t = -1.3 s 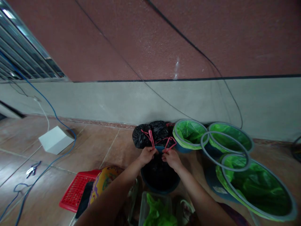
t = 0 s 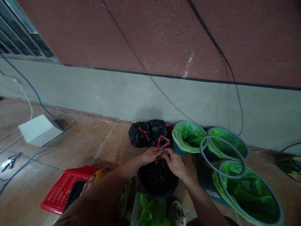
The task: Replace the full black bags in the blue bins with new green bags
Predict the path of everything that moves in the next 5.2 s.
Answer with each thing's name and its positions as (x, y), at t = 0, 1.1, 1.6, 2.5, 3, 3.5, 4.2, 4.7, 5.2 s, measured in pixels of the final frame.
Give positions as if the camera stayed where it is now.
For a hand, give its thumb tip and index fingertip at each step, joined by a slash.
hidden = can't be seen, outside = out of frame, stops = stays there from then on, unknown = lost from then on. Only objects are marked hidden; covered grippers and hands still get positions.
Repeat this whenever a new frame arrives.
left hand: (164, 151)/(163, 159) (160, 157)/(163, 159) (164, 157)/(167, 157) (164, 154)/(163, 157) (166, 155)/(164, 158) (165, 154)/(163, 157) (155, 158)/(154, 159) (157, 155)/(154, 159) (162, 149)/(160, 155)
right hand: (165, 154)/(161, 153) (165, 166)/(168, 173) (162, 155)/(159, 154) (169, 153)/(166, 153) (170, 154)/(166, 153) (172, 156)/(168, 149) (176, 161)/(173, 163) (171, 158)/(171, 162) (168, 158)/(167, 163)

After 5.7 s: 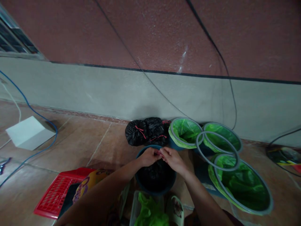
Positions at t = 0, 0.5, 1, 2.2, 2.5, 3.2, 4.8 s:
left hand: (162, 157)/(163, 161) (159, 155)/(160, 156) (159, 156)/(159, 155) (159, 155)/(157, 158) (158, 158)/(156, 161) (156, 164)/(156, 159) (148, 136)/(149, 138)
right hand: (161, 150)/(159, 155) (161, 160)/(154, 154) (159, 158)/(159, 160) (162, 155)/(158, 157) (165, 156)/(163, 157) (167, 157)/(164, 158) (171, 149)/(170, 146)

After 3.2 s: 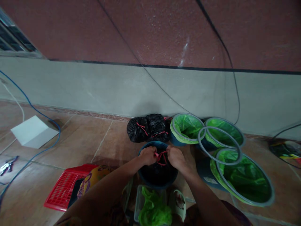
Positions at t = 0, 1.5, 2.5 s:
black trash bag with red drawstring: (159, 169) (161, 165) (143, 119)
left hand: (158, 159)/(158, 155) (149, 133)/(151, 135) (131, 122)/(129, 120)
right hand: (169, 153)/(166, 153) (173, 144)/(172, 142) (142, 118)/(147, 115)

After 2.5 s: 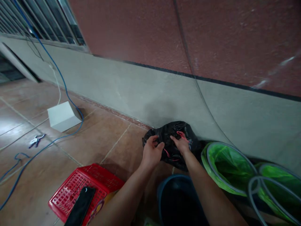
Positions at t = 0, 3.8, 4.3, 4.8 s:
black trash bag with red drawstring: (173, 139) outside stops
green plastic bag: hidden (187, 209) (188, 210) (190, 225)
left hand: (163, 143)/(159, 137) outside unknown
right hand: (172, 136)/(177, 133) outside unknown

